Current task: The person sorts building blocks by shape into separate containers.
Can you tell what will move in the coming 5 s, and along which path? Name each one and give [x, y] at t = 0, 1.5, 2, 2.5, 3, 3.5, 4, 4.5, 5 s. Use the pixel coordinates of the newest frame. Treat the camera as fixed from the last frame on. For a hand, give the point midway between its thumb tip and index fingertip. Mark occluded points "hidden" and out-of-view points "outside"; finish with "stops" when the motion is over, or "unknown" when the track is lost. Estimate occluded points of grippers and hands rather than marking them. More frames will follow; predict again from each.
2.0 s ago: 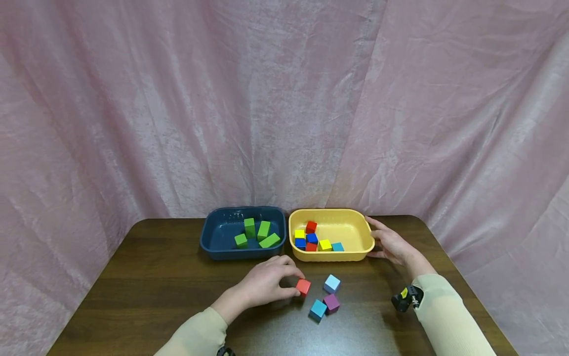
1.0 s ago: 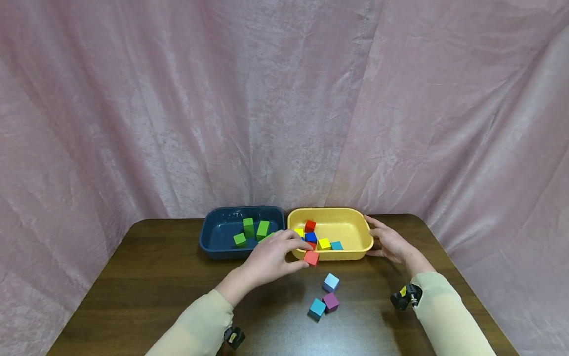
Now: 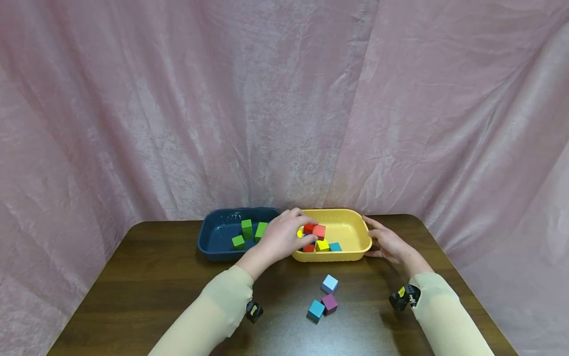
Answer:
left hand: [314, 232] [316, 220] [314, 220] [316, 218] [318, 220] [319, 228] [318, 239] [316, 257] [314, 271]

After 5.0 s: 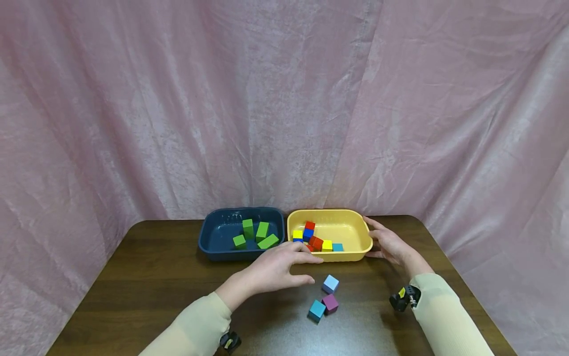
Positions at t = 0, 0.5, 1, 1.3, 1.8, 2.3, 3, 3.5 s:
teal cube: [317, 311] [317, 311] [317, 311] [317, 311] [317, 311] [317, 309] [316, 307] [317, 295]
left hand: [316, 271] [312, 283] [312, 299] [313, 304] [313, 306] [314, 308] [312, 304] [314, 294]

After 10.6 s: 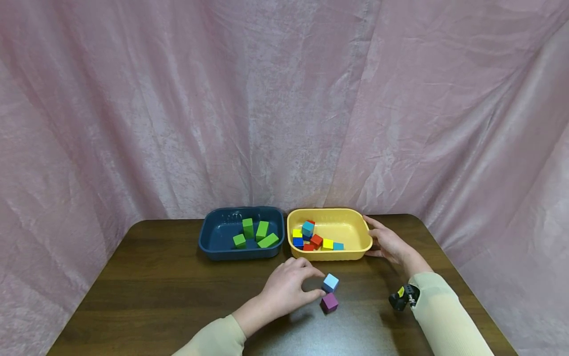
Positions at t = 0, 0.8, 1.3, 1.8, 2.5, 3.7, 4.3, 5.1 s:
purple cube: [330, 303] [330, 303] [330, 303] [330, 301] [328, 301] [325, 283] [320, 264] [318, 246]
left hand: [321, 286] [324, 302] [325, 304] [324, 304] [322, 302] [320, 284] [315, 265] [313, 246]

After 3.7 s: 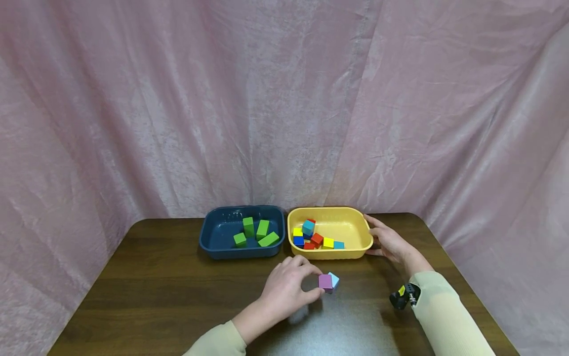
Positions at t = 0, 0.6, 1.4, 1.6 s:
purple cube: [325, 283] [320, 263] [318, 245] [316, 238]
left hand: [320, 283] [315, 264] [313, 245] [310, 239]

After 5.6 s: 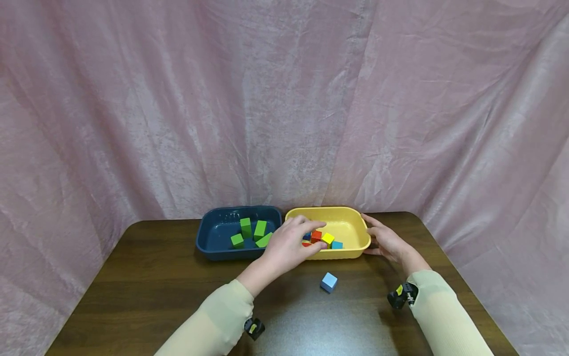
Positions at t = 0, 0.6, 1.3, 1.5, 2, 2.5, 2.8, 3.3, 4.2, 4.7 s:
light blue cube: [329, 282] [329, 282] [329, 282] [329, 282] [329, 282] [329, 282] [329, 282] [329, 284] [340, 283] [340, 273]
left hand: [323, 237] [329, 255] [328, 276] [326, 279] [325, 278] [326, 279] [326, 280] [327, 284] [336, 283] [336, 272]

